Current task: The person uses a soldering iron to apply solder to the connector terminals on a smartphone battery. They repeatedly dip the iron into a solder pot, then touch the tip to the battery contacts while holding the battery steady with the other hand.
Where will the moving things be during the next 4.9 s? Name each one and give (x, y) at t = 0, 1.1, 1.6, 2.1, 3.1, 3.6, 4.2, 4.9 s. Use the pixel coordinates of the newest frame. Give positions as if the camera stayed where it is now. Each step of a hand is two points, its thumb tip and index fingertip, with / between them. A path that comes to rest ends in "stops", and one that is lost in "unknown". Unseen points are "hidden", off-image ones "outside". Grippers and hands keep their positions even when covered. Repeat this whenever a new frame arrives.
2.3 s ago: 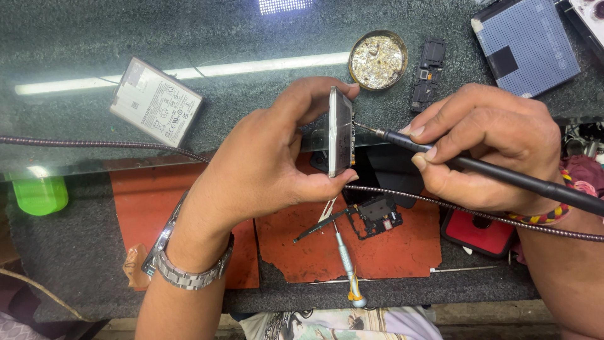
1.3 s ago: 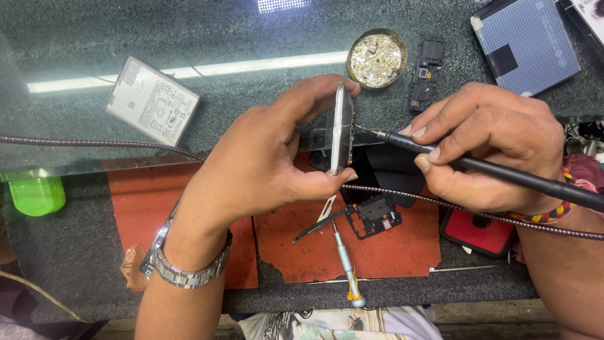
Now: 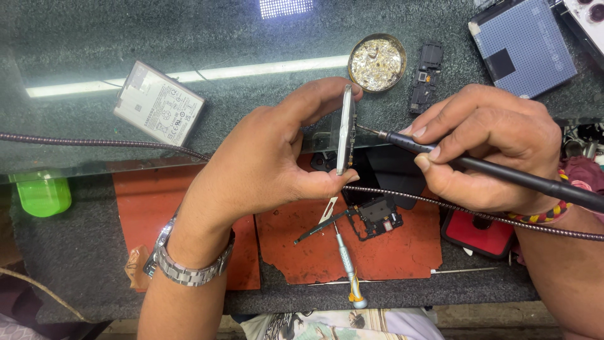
black soldering iron: (487, 169) (490, 169) (489, 168) (487, 169) (477, 163) (476, 159) (486, 145) (486, 159)
silver phone battery with exposed connector strip: (346, 129) (339, 130) (319, 132) (314, 132) (314, 129) (314, 129) (315, 129) (341, 156)
left hand: (348, 181)/(352, 85) (345, 183)/(348, 80) (326, 180)/(307, 67) (316, 174)/(302, 110) (358, 172)/(355, 142) (359, 171)/(357, 140) (322, 168)/(321, 118) (325, 181)/(323, 122)
right hand: (422, 157)/(440, 155) (418, 157)/(439, 154) (421, 158)/(440, 155) (420, 156)/(439, 155) (423, 157)/(442, 153) (428, 153)/(445, 149) (442, 138)/(464, 130) (420, 163)/(461, 142)

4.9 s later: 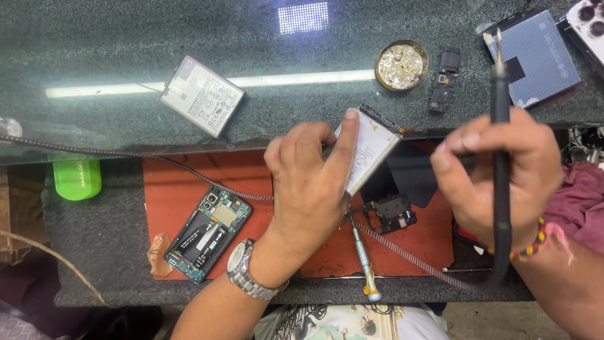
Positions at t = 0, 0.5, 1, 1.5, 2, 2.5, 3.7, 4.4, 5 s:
black soldering iron: (501, 151) (542, 167) (494, 168) (495, 169) (471, 174) (469, 172) (497, 165) (529, 148) (524, 127)
silver phone battery with exposed connector strip: (364, 149) (407, 187) (388, 201) (388, 199) (386, 207) (386, 207) (399, 217) (341, 148) (324, 126)
left hand: (347, 174)/(351, 115) (376, 202)/(390, 162) (363, 189)/(372, 173) (367, 189)/(368, 176) (361, 193)/(357, 185) (361, 193)/(361, 185) (367, 198)/(373, 195) (324, 146)/(330, 127) (318, 100)/(314, 88)
right hand: (439, 156)/(477, 136) (435, 192)/(520, 173) (415, 203)/(476, 176) (411, 203)/(467, 182) (404, 208)/(445, 194) (405, 203)/(443, 183) (428, 203)/(484, 164) (449, 163)/(516, 137) (480, 101)/(511, 95)

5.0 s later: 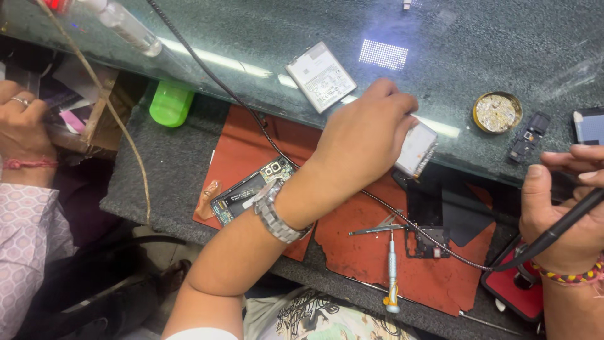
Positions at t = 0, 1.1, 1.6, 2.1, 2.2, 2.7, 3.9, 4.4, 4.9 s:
black soldering iron: (576, 213) (537, 200) (515, 202) (510, 206) stops
silver phone battery with exposed connector strip: (408, 145) (396, 139) stops
left hand: (413, 122)/(412, 111) (417, 188)/(418, 165) (413, 187)/(417, 165) (413, 182)/(416, 163) stops
right hand: (540, 178)/(572, 181) (517, 206)/(534, 195) (488, 203)/(506, 195) (483, 210)/(505, 206) stops

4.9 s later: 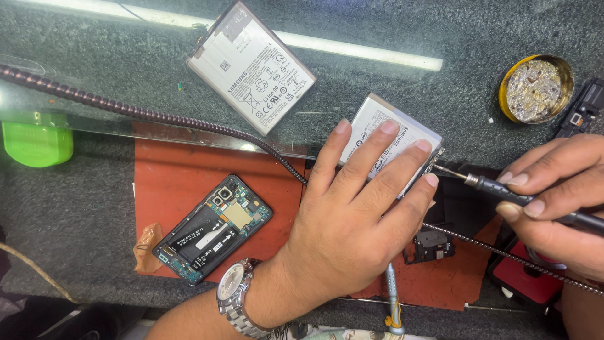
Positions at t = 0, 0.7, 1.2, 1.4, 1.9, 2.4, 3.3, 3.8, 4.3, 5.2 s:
black soldering iron: (541, 208) (540, 206) (541, 208) (543, 205) (552, 201) (559, 206) (557, 205) (543, 243) (563, 228) (584, 210)
silver phone battery with exposed connector strip: (390, 144) (389, 143) (390, 144) (390, 143) (386, 139) (381, 131) (380, 132) (379, 136) (368, 142) (357, 133)
left hand: (423, 210)/(424, 184) (421, 211)/(424, 183) (419, 211)/(424, 183) (419, 211)/(425, 184) (421, 209)/(424, 185) (422, 208)/(427, 185) (422, 210)/(427, 183) (422, 214)/(428, 184) (373, 199)/(410, 139) (402, 215)/(405, 126)
right hand: (500, 206)/(533, 208) (501, 207)/(531, 210) (502, 208)/(534, 211) (503, 207)/(533, 210) (513, 203)/(554, 199) (502, 197)/(534, 193) (498, 194)/(528, 192) (477, 219)/(506, 227) (510, 202)/(543, 206) (529, 164)/(554, 160)

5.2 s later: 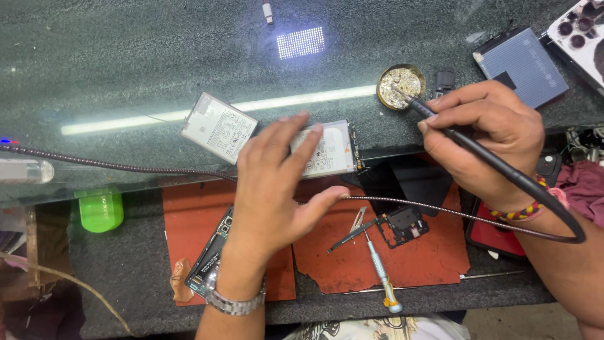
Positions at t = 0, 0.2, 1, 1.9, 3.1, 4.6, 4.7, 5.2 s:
black soldering iron: (472, 146) (474, 145) (487, 167) (476, 139) (509, 135) (461, 168) (462, 169) (464, 173)
silver phone battery with exposed connector strip: (323, 149) (326, 145) (326, 145) (326, 145) (319, 156) (367, 190) stops
left hand: (344, 188)/(315, 124) (355, 170)/(331, 93) (384, 136)/(385, 22) (381, 137)/(383, 32) (338, 181)/(332, 98) (386, 167)/(338, 121) stops
right hand: (425, 128)/(435, 119) (423, 126)/(433, 119) (427, 127)/(430, 112) (433, 128)/(438, 116) (459, 120)/(480, 113) (428, 184)/(436, 166) (429, 184)/(437, 167) (433, 187)/(440, 169)

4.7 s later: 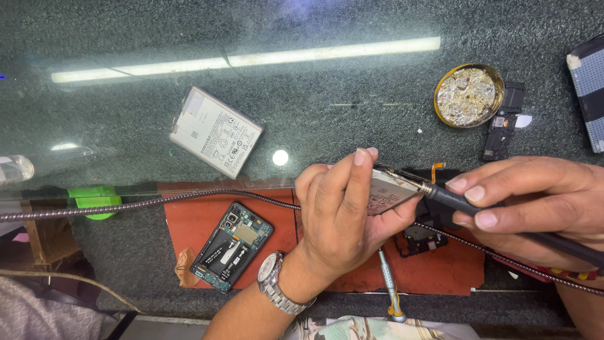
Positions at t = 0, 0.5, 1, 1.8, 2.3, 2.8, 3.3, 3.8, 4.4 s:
black soldering iron: (510, 220) (511, 222) (509, 221) (511, 220) (512, 221) (510, 222) (511, 221) (540, 208) (541, 185)
silver phone battery with exposed connector strip: (385, 191) (385, 191) (385, 190) (386, 190) (386, 190) (385, 191) (385, 192) (371, 193) (352, 175)
left hand: (415, 197)/(366, 153) (416, 198)/(366, 154) (414, 197)/(366, 153) (415, 197)/(367, 153) (415, 199)/(369, 151) (414, 199)/(368, 151) (414, 200)/(368, 153) (395, 206)/(362, 146) (369, 204)/(342, 160)
right hand: (463, 221)/(480, 216) (466, 223)/(482, 215) (466, 219)/(487, 213) (465, 217)/(485, 211) (463, 217)/(484, 212) (465, 220)/(485, 215) (465, 220)/(485, 214) (499, 204)/(522, 197) (506, 174)/(535, 164)

